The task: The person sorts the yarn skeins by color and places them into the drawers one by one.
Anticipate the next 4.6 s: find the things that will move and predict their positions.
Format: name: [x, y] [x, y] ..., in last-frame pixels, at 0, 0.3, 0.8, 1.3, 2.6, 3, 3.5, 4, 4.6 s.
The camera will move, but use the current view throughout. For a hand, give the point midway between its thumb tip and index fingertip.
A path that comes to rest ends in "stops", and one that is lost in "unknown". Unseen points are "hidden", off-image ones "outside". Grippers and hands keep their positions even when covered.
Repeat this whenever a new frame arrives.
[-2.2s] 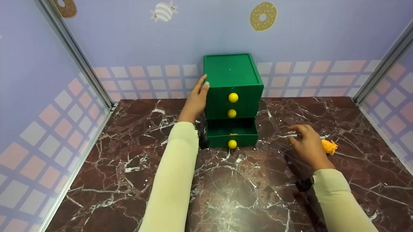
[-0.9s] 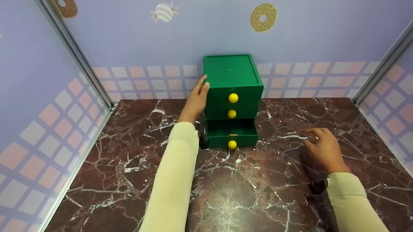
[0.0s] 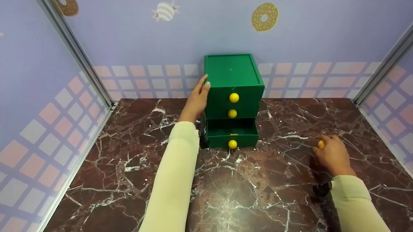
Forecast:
orange yarn skein: [322, 145] [322, 146] [321, 147] [319, 147] [301, 140] [297, 138] [291, 136] [285, 134] [278, 132]
right hand: [312, 140] [314, 141] [315, 144] [313, 144] [296, 137] [291, 136] [284, 133] [278, 131] [272, 129]

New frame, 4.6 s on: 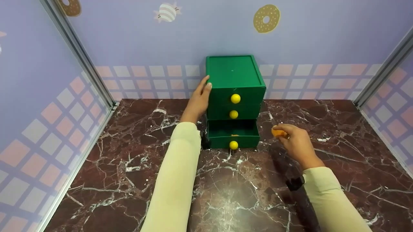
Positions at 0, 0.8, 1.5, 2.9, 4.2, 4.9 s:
orange yarn skein: [279, 133] [270, 130] [261, 129] [255, 129] [245, 129] [245, 129]
right hand: [273, 130] [265, 128] [256, 127] [254, 128] [247, 136] [238, 139]

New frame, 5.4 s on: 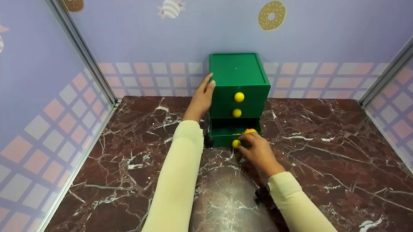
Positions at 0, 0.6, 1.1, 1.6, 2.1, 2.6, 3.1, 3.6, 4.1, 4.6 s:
green drawer with yellow knob: [236, 137] [236, 137] [236, 137] [236, 135] [236, 131] [235, 127] [235, 124] stops
right hand: [236, 140] [234, 141] [233, 142] [232, 140] [232, 135] [232, 131] [232, 129] [232, 127] stops

